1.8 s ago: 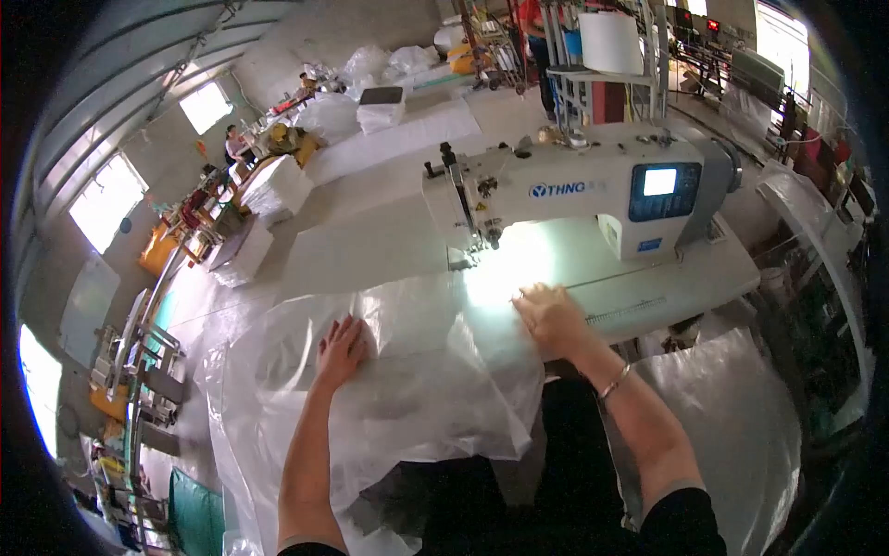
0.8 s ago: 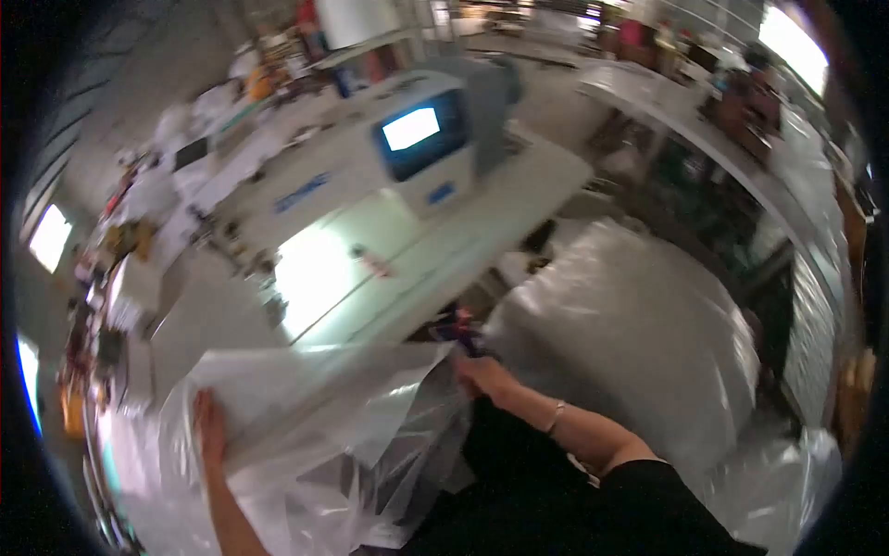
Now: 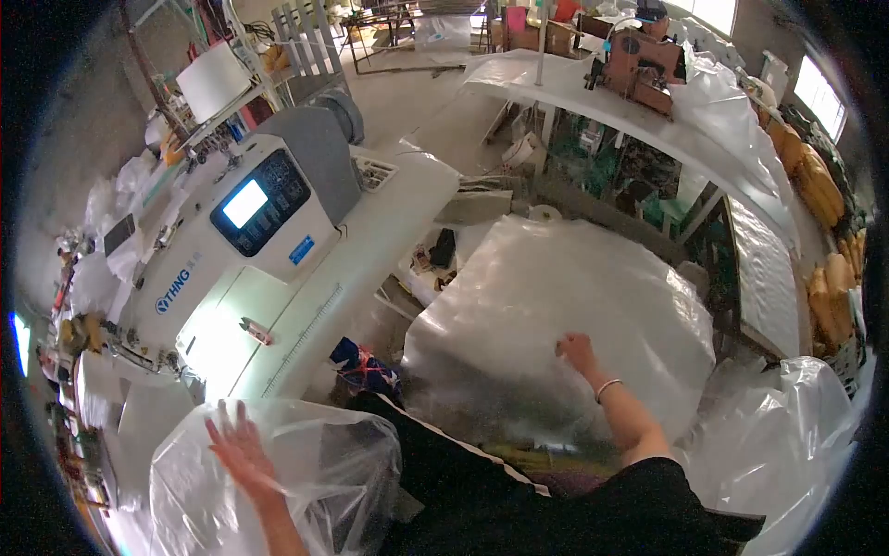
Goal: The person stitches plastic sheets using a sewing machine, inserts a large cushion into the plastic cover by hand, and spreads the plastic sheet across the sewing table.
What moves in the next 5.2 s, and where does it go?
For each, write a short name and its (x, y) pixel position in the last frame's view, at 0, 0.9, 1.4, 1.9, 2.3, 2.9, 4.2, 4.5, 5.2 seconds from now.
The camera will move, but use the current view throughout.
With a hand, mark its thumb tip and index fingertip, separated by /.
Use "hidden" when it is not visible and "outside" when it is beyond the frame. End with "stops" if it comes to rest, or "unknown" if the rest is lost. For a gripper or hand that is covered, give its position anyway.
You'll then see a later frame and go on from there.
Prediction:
large translucent plastic cover: (285, 473) outside hidden hidden outside (230, 552) (224, 510) (224, 513) (222, 552)
translucent plastic sheet: (556, 327) (314, 555) (161, 541) (238, 514) (276, 552) (252, 527) (242, 510) (243, 511) (234, 532)
left hand: (206, 443)/(215, 411) (214, 491)/(209, 473) unknown
right hand: (560, 350)/(558, 345) (325, 478)/(290, 463) unknown

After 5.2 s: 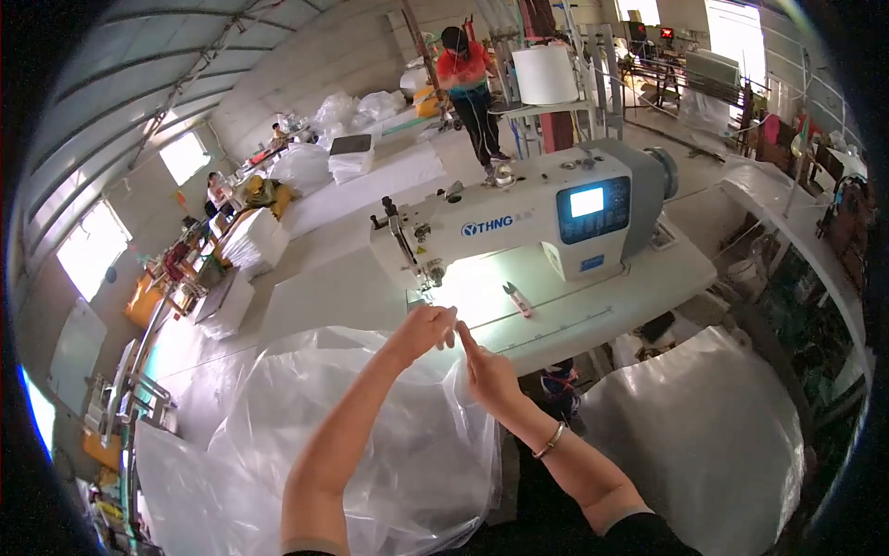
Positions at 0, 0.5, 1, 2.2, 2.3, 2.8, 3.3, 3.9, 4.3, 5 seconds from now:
large translucent plastic cover: (340, 445) (328, 439) (329, 431) (322, 431) (321, 429) (323, 421) (320, 423) (319, 424) (333, 451) (323, 493)
translucent plastic sheet: (417, 445) (414, 430) (412, 430) (409, 435) (408, 432) (413, 425) (411, 428) (410, 418) (407, 431) (405, 469)
left hand: (457, 320)/(456, 333) (431, 315)/(430, 321) (442, 315)/(434, 325) (451, 352)/(441, 327) (448, 350)/(440, 325) (445, 338)/(434, 320) (446, 339)/(433, 320) (438, 331)/(430, 318) (438, 531)/(438, 503) (453, 524)/(455, 516)
right hand: (469, 358)/(466, 322) (483, 456)/(475, 429) (448, 337)/(448, 323) (443, 322)/(448, 322) (442, 318)/(449, 317) (448, 278)/(452, 289) (450, 272)/(455, 281) (462, 326)/(462, 343) (496, 445)/(492, 433) (479, 537)/(485, 532)

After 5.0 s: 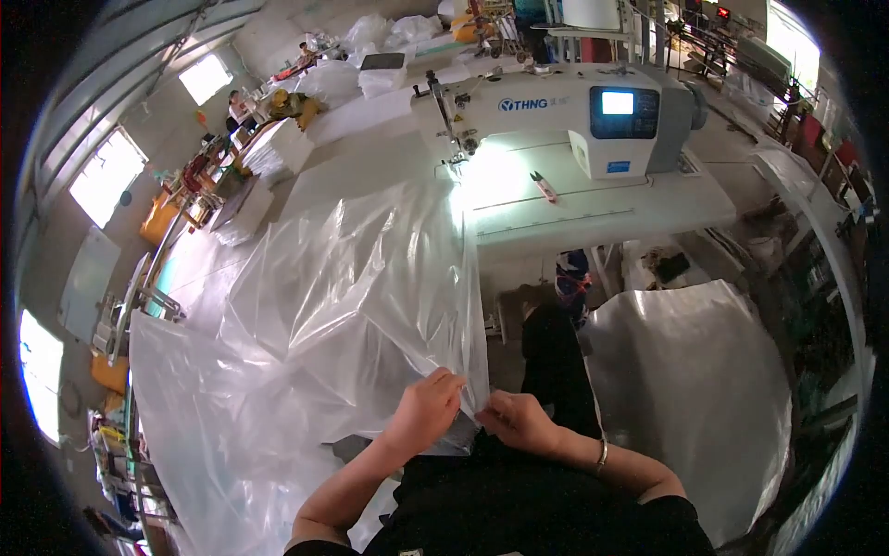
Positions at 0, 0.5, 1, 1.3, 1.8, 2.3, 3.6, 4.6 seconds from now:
large translucent plastic cover: (326, 347) (318, 349) (317, 329) (323, 326) (318, 320) (318, 306) (320, 295) (309, 336)
translucent plastic sheet: (417, 327) (407, 333) (404, 303) (404, 291) (398, 283) (397, 271) (429, 297) (445, 315)
left hand: (459, 394)/(462, 384) (458, 390)/(459, 384) (474, 388)/(468, 390) (470, 399)/(470, 393) (469, 399)/(469, 387) (446, 331)/(447, 331) (414, 390)/(399, 368) (402, 438)/(408, 425)
right hand: (482, 418)/(490, 413) (481, 348)/(478, 358) (473, 239)/(481, 238) (458, 203)/(472, 197) (472, 216)/(474, 215) (470, 212)/(472, 212) (465, 215)/(470, 224) (526, 340)/(535, 336)

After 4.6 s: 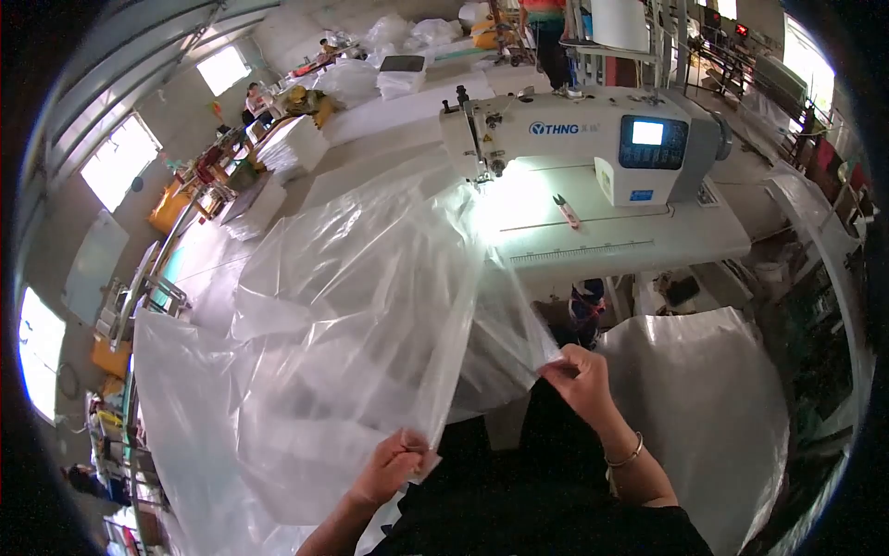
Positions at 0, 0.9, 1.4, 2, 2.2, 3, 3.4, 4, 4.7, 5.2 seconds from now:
large translucent plastic cover: (326, 354) (331, 360) (329, 348) (336, 314) (334, 300) (339, 270) (340, 274) (342, 263) (338, 255) (335, 257)
translucent plastic sheet: (465, 341) (424, 336) (414, 320) (409, 289) (403, 274) (397, 237) (391, 234) (394, 226) (387, 217) (385, 219)
left hand: (416, 459)/(422, 446) (464, 397)/(469, 393) (485, 396)/(485, 389) (478, 410)/(487, 396) (473, 392)/(480, 379) (480, 280)/(480, 277) (490, 285)/(492, 279) (476, 274)/(482, 257) (469, 219)/(474, 208) (467, 215)/(473, 205)
right hand: (543, 370)/(552, 366) (481, 409)/(469, 390) (436, 366)/(432, 359) (487, 262)/(495, 255) (491, 267)/(497, 262) (490, 235)/(493, 233) (493, 252)/(498, 252) (495, 268)/(500, 269) (487, 225)/(492, 228) (489, 220)/(494, 225)

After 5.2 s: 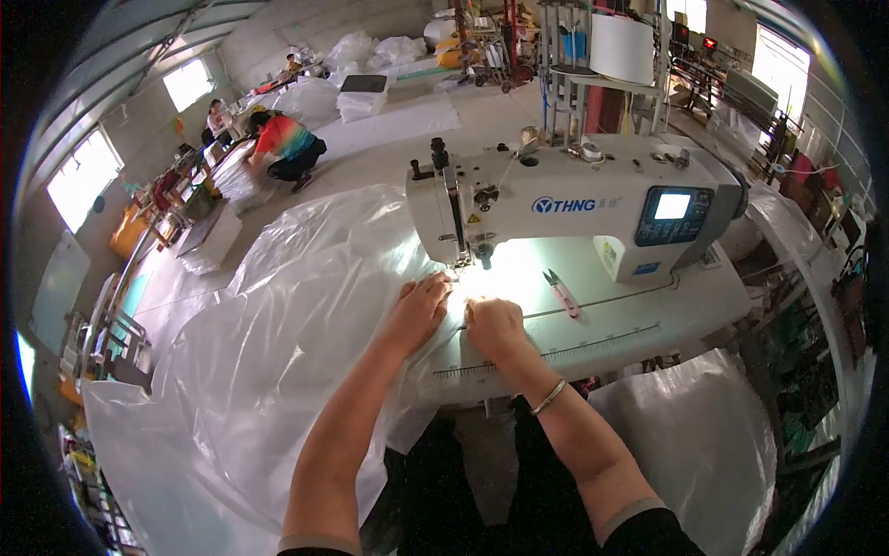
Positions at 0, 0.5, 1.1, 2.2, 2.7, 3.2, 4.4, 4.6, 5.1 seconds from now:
large translucent plastic cover: (285, 361) (284, 361) (298, 362) (287, 442) (260, 450) (254, 449) (283, 435) (275, 445) (295, 482)
translucent plastic sheet: (340, 313) (338, 312) (348, 305) (342, 384) (310, 395) (336, 438) (416, 450) (416, 450) (430, 469)
left hand: (442, 302)/(448, 287) (444, 297)/(450, 284) (294, 363)/(302, 339) (275, 503)/(279, 489) (378, 505)/(367, 490) (190, 406)/(181, 390) (379, 441)/(368, 411) (322, 434)/(318, 417) (361, 471)/(362, 480)
right hand: (469, 309)/(475, 313) (468, 306)/(474, 310) (464, 299)/(476, 297) (417, 463)/(411, 455) (388, 452)/(391, 426) (382, 543)/(391, 547) (489, 284)/(488, 283) (458, 386)/(459, 379) (414, 445)/(391, 423)

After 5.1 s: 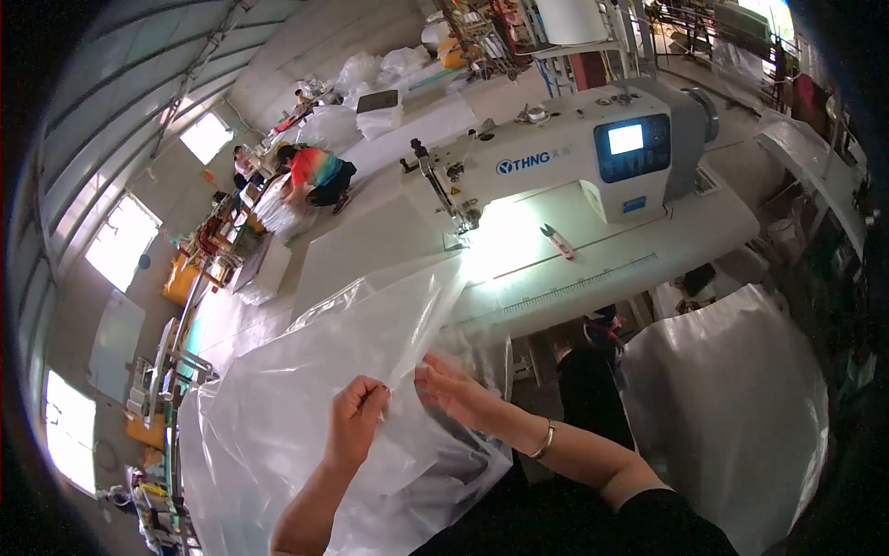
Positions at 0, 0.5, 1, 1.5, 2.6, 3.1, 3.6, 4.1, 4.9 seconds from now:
large translucent plastic cover: (333, 410) (337, 401) (343, 399) (352, 391) (366, 385) (368, 389) (367, 384) (368, 384) (373, 398)
translucent plastic sheet: (451, 403) (447, 403) (452, 395) (453, 380) (471, 371) (476, 376) (468, 367) (463, 370) (469, 380)
left hand: (384, 393)/(385, 402) (391, 393)/(386, 392) (398, 424)/(414, 402) (441, 420)/(442, 411) (469, 269)/(469, 264) (474, 279)/(476, 269) (484, 278)/(479, 269) stops
right hand: (429, 374)/(415, 364) (449, 416)/(447, 407) (481, 410)/(484, 415) (490, 366)/(494, 356) (479, 265)/(483, 257) (484, 278)/(485, 273) (604, 269)/(605, 270) (721, 113)/(721, 115) (488, 269)/(491, 267)

